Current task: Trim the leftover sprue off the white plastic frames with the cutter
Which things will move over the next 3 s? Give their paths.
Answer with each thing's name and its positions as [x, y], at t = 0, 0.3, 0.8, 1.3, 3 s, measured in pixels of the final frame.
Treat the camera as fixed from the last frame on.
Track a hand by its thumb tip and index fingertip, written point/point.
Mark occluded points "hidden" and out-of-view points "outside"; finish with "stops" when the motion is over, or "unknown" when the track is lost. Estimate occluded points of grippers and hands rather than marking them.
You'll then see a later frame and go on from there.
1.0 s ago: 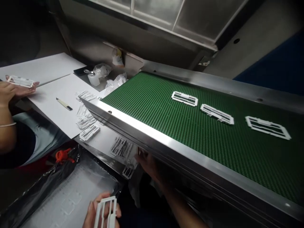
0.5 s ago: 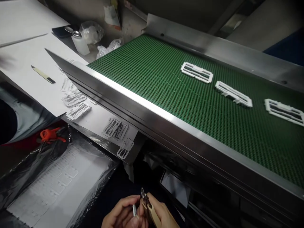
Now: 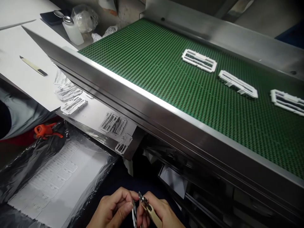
cutter with cream handles: [149, 210] [160, 206] [160, 214] [162, 225] [161, 205]
white plastic frame: [134, 214] [138, 222] outside outside hidden
left hand: [137, 200]/[138, 213] [139, 199]/[132, 213] [146, 206]/[136, 221] [150, 215]/outside unknown
right hand: outside/[140, 218] [164, 217]/[158, 202] [176, 227]/[160, 197] outside/[172, 218] [168, 210]/[170, 210]

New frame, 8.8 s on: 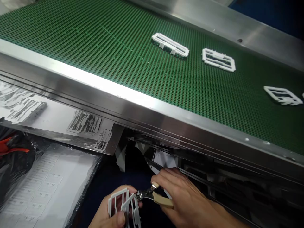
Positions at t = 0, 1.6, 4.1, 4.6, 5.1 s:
cutter with cream handles: [154, 195] [150, 194] [125, 178] [110, 167] [98, 158]
white plastic frame: [118, 204] hidden [101, 199] [97, 178] [79, 167]
white plastic frame: [132, 212] hidden [110, 185] [97, 172] [86, 161]
right hand: [165, 201]/[156, 193] [162, 193]/[160, 193] [114, 193]/[119, 185] unknown

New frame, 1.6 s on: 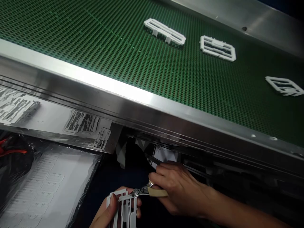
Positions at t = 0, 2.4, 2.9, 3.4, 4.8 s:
cutter with cream handles: [149, 191] [123, 175] [109, 165] [96, 157] [52, 151]
white plastic frame: hidden [100, 197] [96, 177] [77, 167] [34, 156]
white plastic frame: hidden [109, 183] [95, 171] [83, 160] [37, 153]
right hand: [161, 188]/[159, 189] [113, 191]/[117, 183] unknown

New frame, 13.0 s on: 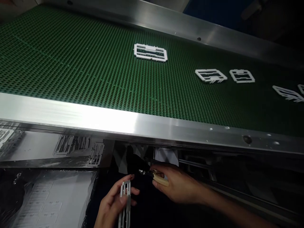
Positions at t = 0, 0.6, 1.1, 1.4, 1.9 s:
cutter with cream handles: [155, 177] [149, 180] [150, 180] [149, 178] [147, 179]
white plastic frame: [125, 205] [124, 202] [125, 203] [125, 202] [124, 190]
left hand: [128, 190]/[132, 178] [119, 186]/[131, 178] [120, 188]/[132, 178] [121, 186]/[131, 176] [113, 172]/[119, 166]
right hand: [156, 181]/[151, 175] [157, 185]/[145, 173] [159, 185]/[148, 177] [158, 181]/[153, 179] [144, 185]/[143, 181]

